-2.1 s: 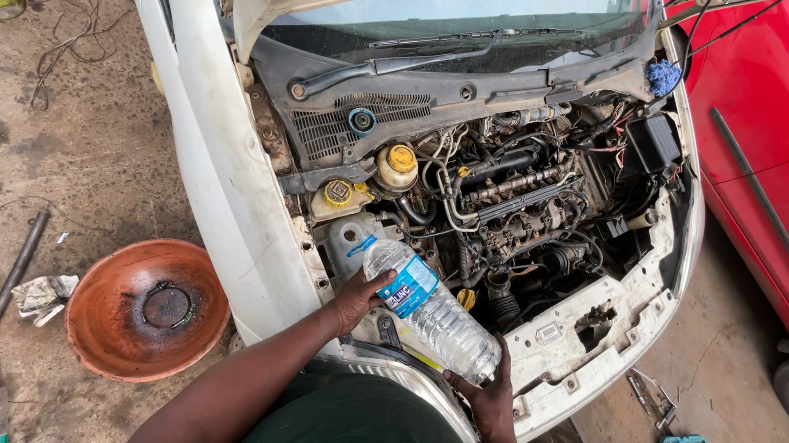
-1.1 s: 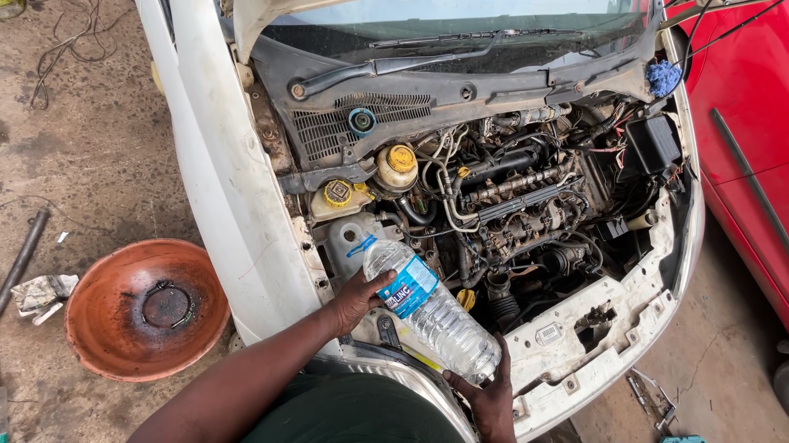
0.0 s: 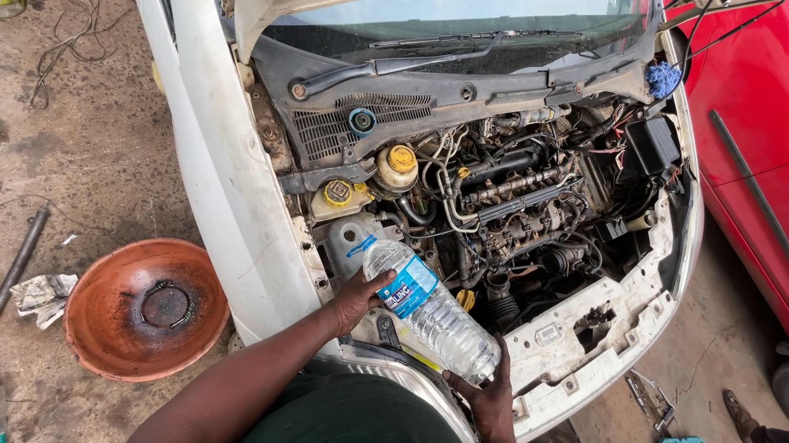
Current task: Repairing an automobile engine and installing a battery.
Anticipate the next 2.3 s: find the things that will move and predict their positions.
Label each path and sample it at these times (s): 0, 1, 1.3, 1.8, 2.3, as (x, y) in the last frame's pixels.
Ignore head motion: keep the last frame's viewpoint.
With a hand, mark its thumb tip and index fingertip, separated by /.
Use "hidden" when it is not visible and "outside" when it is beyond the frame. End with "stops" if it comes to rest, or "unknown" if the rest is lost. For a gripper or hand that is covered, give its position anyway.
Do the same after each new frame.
clear plastic water bottle with blue label: (433, 308) (497, 320) (501, 363) (430, 340) (462, 329)
small blue bottle cap: hidden (454, 287) (459, 277) (482, 287) (471, 283)
left hand: (392, 273)/(390, 260) (477, 321)/(479, 270) (466, 287)/(482, 265) (484, 309)/(494, 276) (467, 301)/(472, 270)
right hand: (444, 370)/(497, 336) (487, 367)/(451, 332) (487, 384)/(443, 341) (478, 381)/(436, 339) (478, 381)/(477, 335)

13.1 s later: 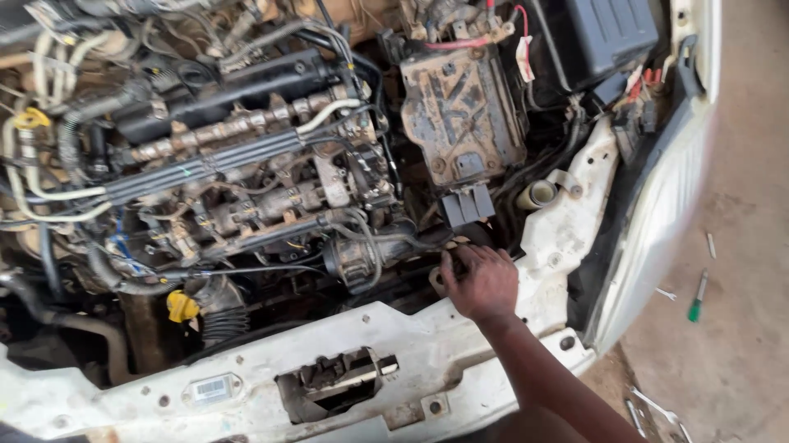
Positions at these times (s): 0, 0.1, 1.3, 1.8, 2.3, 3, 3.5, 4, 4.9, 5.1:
left hand: outside (502, 382)/(508, 324) (174, 193)/(125, 153) (129, 201)/(99, 171) (133, 189)/(103, 163) (171, 251)/(155, 221) (187, 234)/(171, 210) (201, 228)/(187, 209) (244, 222)/(217, 199) (232, 216)/(212, 189)
right hand: (446, 255)/(457, 259) (437, 258)/(451, 267) (446, 272)/(454, 273) unknown

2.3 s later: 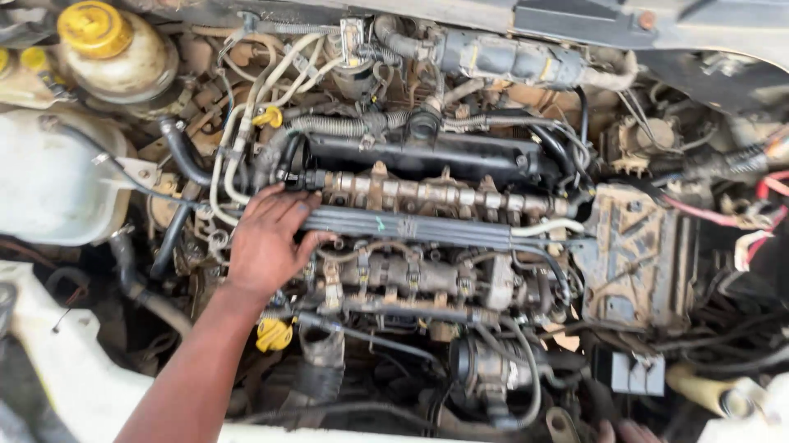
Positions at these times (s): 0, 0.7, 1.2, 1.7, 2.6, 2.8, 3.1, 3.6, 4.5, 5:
left hand: (331, 234)/(317, 198) (333, 307)/(333, 272) (355, 296)/(352, 266) (367, 292)/(360, 266) (403, 297)/(381, 258) (390, 283)/(380, 245) (358, 206)/(330, 207) (376, 214)/(345, 208) (373, 220)/(327, 216) (359, 213)/(326, 210)
right hand: (611, 418)/(628, 424) (625, 422)/(634, 423) (623, 430)/(632, 429) (626, 442)/(632, 441) outside (616, 440)/(624, 442) outside outside outside outside

